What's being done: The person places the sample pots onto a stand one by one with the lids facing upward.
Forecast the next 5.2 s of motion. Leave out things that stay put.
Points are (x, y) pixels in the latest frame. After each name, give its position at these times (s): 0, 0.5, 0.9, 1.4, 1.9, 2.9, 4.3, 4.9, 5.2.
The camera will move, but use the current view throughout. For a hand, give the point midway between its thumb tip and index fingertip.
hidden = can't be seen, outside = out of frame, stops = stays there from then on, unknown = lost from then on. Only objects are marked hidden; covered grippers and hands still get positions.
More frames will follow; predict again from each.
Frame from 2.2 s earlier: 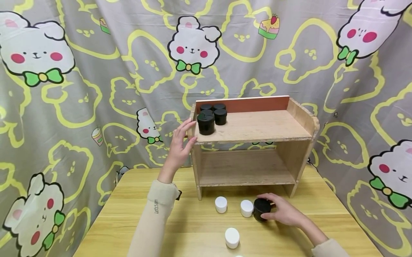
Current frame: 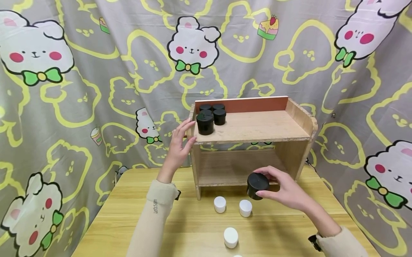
black sample pot: (257, 186) (257, 176) (257, 165) (253, 150) (246, 135) (229, 120) (225, 121) stops
right hand: (257, 184) (255, 173) (256, 161) (252, 144) (246, 128) (228, 112) (225, 113) stops

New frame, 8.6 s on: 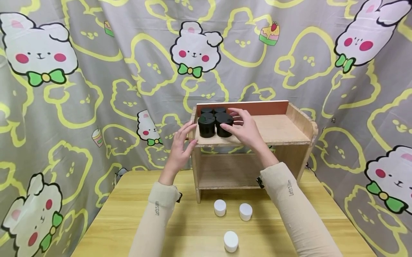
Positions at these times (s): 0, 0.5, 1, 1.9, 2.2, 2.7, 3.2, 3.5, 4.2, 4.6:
white sample pot: (245, 212) (245, 212) (245, 212) (245, 212) (245, 212) (246, 211) (245, 210) (247, 207) (246, 201) (246, 197)
right hand: (225, 117) (232, 122) (238, 160) (249, 205) (249, 209) (246, 213) (244, 212) (246, 209) (246, 202) (245, 197)

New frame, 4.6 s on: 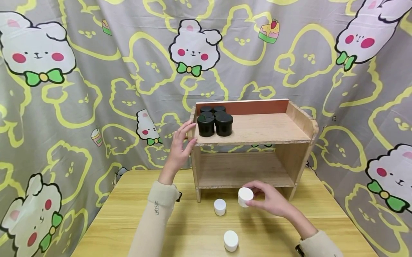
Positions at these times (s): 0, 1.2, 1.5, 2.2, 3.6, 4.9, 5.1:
white sample pot: (245, 197) (248, 177) (252, 166) (255, 141) (241, 107) (238, 111) (237, 112)
right hand: (245, 197) (248, 177) (253, 165) (256, 139) (241, 103) (240, 107) (239, 109)

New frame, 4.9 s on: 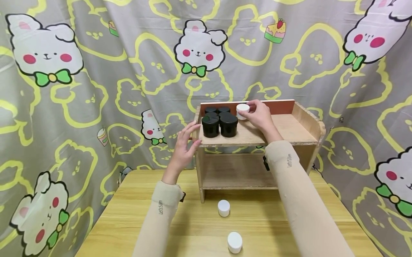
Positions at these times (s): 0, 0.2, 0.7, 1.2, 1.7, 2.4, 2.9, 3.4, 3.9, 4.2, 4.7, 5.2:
right hand: (245, 108) (244, 109) (243, 111) (243, 110) (243, 111) (244, 110) (246, 102) (249, 105) (246, 145) (243, 174) (235, 211) (233, 234)

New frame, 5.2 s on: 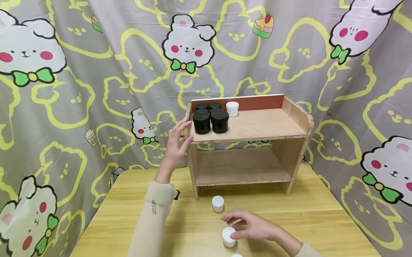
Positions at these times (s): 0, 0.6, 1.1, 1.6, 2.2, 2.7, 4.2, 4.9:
white sample pot: (229, 236) (229, 236) (229, 236) (229, 230) (229, 215) (230, 200) (237, 162) (243, 132)
right hand: (227, 230) (228, 237) (228, 239) (227, 233) (226, 216) (227, 200) (235, 159) (241, 128)

